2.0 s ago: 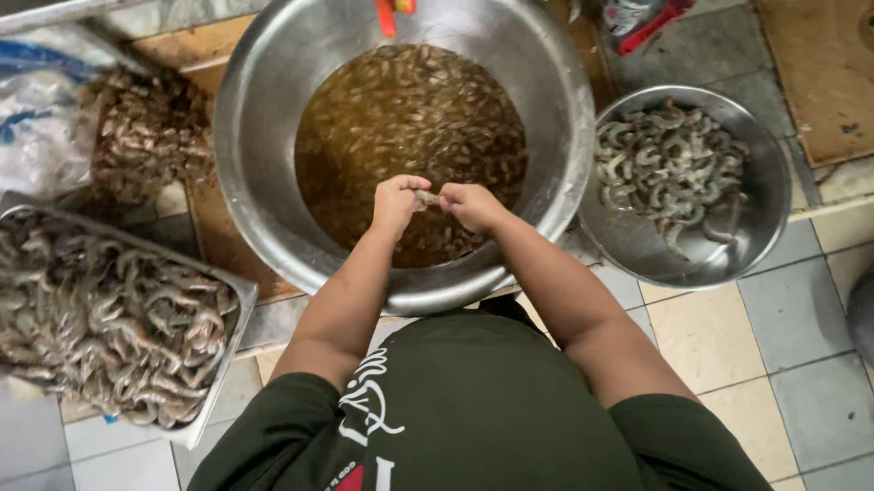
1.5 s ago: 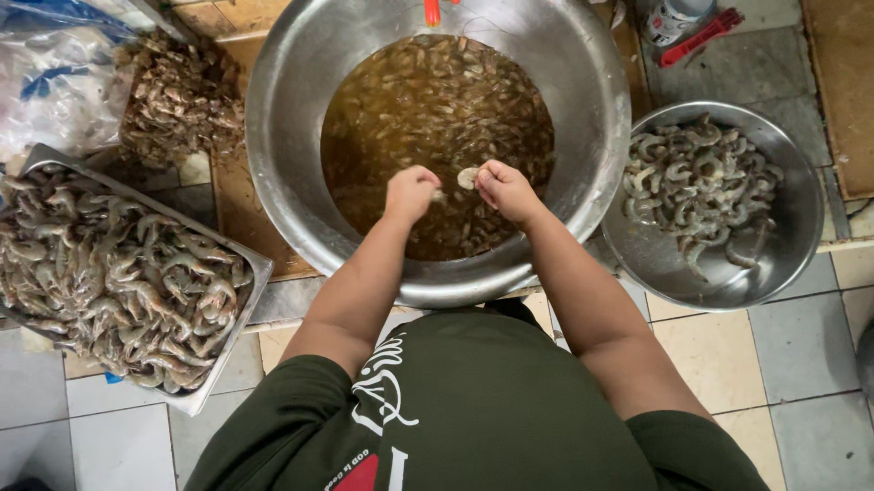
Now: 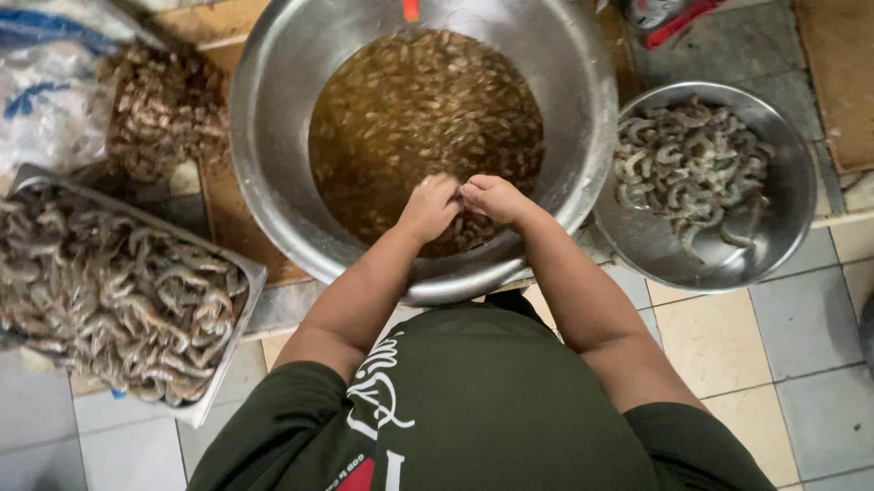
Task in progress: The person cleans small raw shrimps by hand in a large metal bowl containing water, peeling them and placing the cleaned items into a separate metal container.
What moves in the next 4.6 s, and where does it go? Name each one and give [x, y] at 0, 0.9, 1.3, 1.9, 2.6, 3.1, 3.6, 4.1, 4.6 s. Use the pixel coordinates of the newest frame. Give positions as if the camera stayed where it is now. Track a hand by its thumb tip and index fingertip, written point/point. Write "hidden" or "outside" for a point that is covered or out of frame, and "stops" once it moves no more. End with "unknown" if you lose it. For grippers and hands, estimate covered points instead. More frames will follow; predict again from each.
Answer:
handful of shrimp and shells: hidden hidden [431, 253] [428, 192] [436, 217] hidden hidden hidden hidden
left hand: [457, 202]/[458, 185] [419, 243]/[423, 204] [424, 256]/[442, 245] [431, 172]/[439, 174] [448, 207]/[455, 200] [417, 160]/[440, 161] [440, 195]/[443, 182] [439, 194]/[435, 199] [448, 195]/[448, 190]
right hand: [464, 188]/[464, 199] [491, 188]/[490, 188] [489, 186]/[490, 186] [447, 193]/[443, 170] [454, 193]/[454, 188] [445, 196]/[445, 186] [449, 191]/[452, 193] [449, 187]/[454, 187] [452, 191]/[456, 194]

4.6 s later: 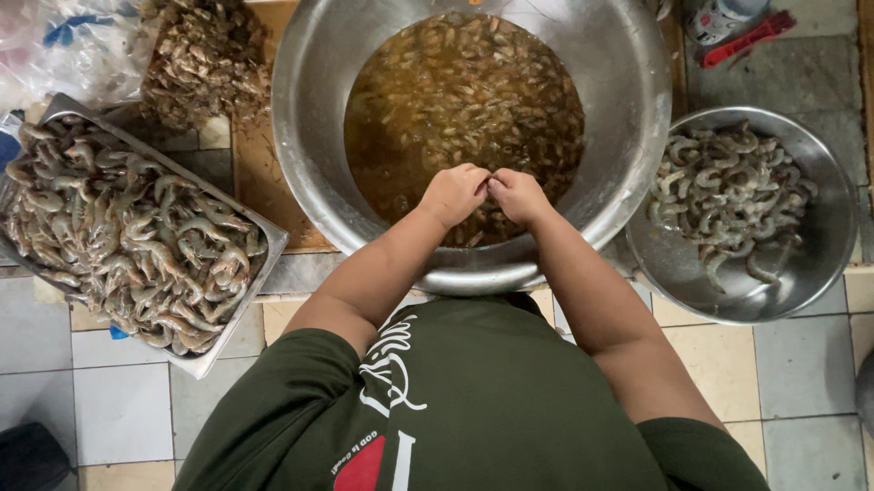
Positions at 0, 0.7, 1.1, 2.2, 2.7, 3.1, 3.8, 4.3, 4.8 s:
left hand: [486, 187]/[487, 182] [473, 176]/[472, 167] [474, 181]/[470, 173] [468, 163]/[470, 150] [485, 172]/[490, 168] [482, 170]/[488, 166] [485, 181]/[489, 169] [484, 182]/[490, 173] [456, 167]/[463, 162]
right hand: [490, 184]/[492, 188] [484, 178]/[481, 182] [485, 178]/[483, 184] [487, 182]/[493, 170] [488, 178]/[489, 174] [506, 172]/[505, 169] [502, 170]/[499, 175] [489, 179]/[487, 186] [487, 177]/[483, 182]

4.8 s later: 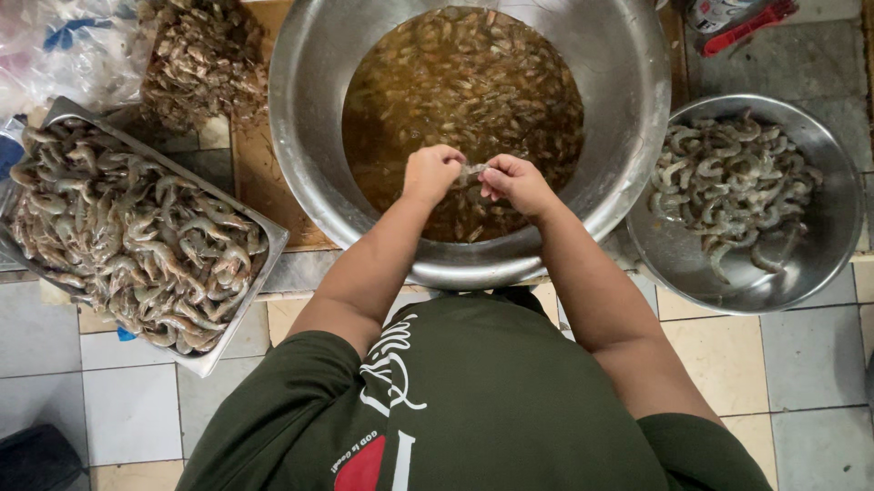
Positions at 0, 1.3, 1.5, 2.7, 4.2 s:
small raw shrimp: [472, 170] [488, 170] [490, 177] [495, 176] [492, 165]
left hand: [456, 163]/[463, 158] [489, 178]/[495, 188] [485, 180]/[482, 174] [491, 184]/[492, 179] [464, 175]/[468, 171]
right hand: [488, 173]/[484, 178] [493, 195]/[499, 187] [494, 188]/[504, 189] [494, 176]/[501, 184] [502, 160]/[498, 174]

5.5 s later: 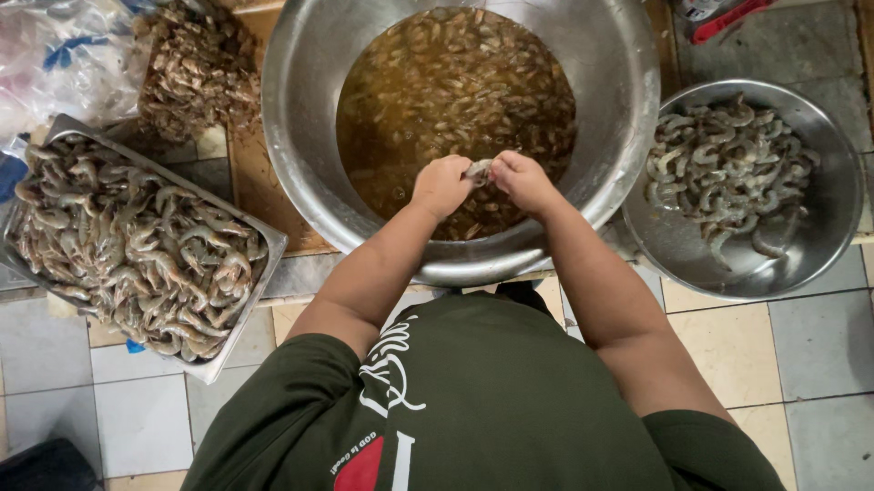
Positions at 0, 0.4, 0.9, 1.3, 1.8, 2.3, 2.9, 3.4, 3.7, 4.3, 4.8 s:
small raw shrimp: [479, 169] [487, 169] [481, 190] [486, 179] hidden hidden hidden hidden hidden hidden hidden
handful of shrimp shells: hidden hidden hidden hidden hidden [446, 237] [468, 175] [470, 193] hidden hidden hidden
left hand: [471, 177]/[474, 170] [485, 178]/[492, 164] [479, 168]/[484, 162] [484, 182]/[483, 175] [434, 185]/[406, 141] [447, 238]/[454, 233] [464, 155]/[482, 161] [480, 191]/[479, 188] [452, 190]/[454, 190] [480, 213]/[483, 201] [460, 160]/[474, 162]
right hand: [494, 164]/[492, 175] [491, 167]/[491, 183] [484, 175]/[485, 186] [491, 171]/[492, 183] [669, 124]/[653, 116] [505, 185]/[508, 182] [496, 169]/[492, 163] [481, 188]/[483, 183] [489, 204]/[492, 201] [492, 198]/[497, 199] [491, 177]/[492, 169]

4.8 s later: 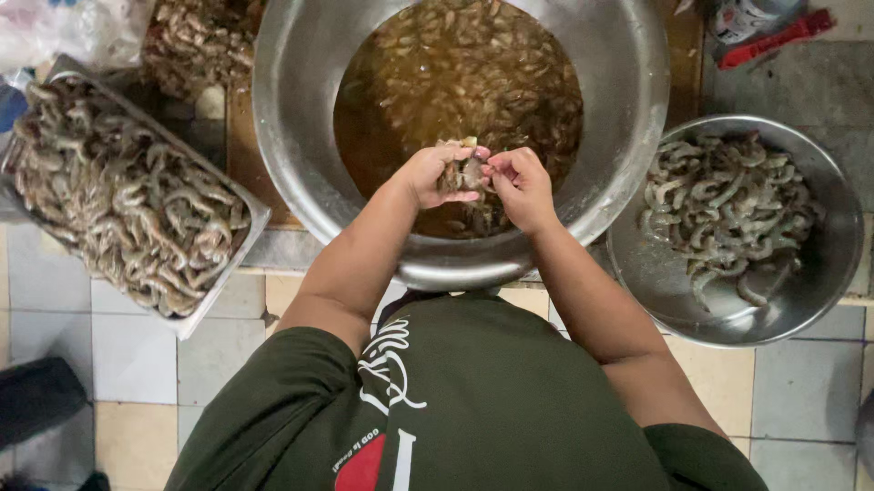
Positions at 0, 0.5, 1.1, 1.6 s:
left hand: [465, 151]/[479, 154] [471, 192]/[465, 166] [467, 188]/[464, 184] [468, 192]/[461, 199]
right hand: [493, 174]/[495, 166] [505, 166]/[511, 147] [478, 188]/[483, 175] [481, 185]/[488, 186]

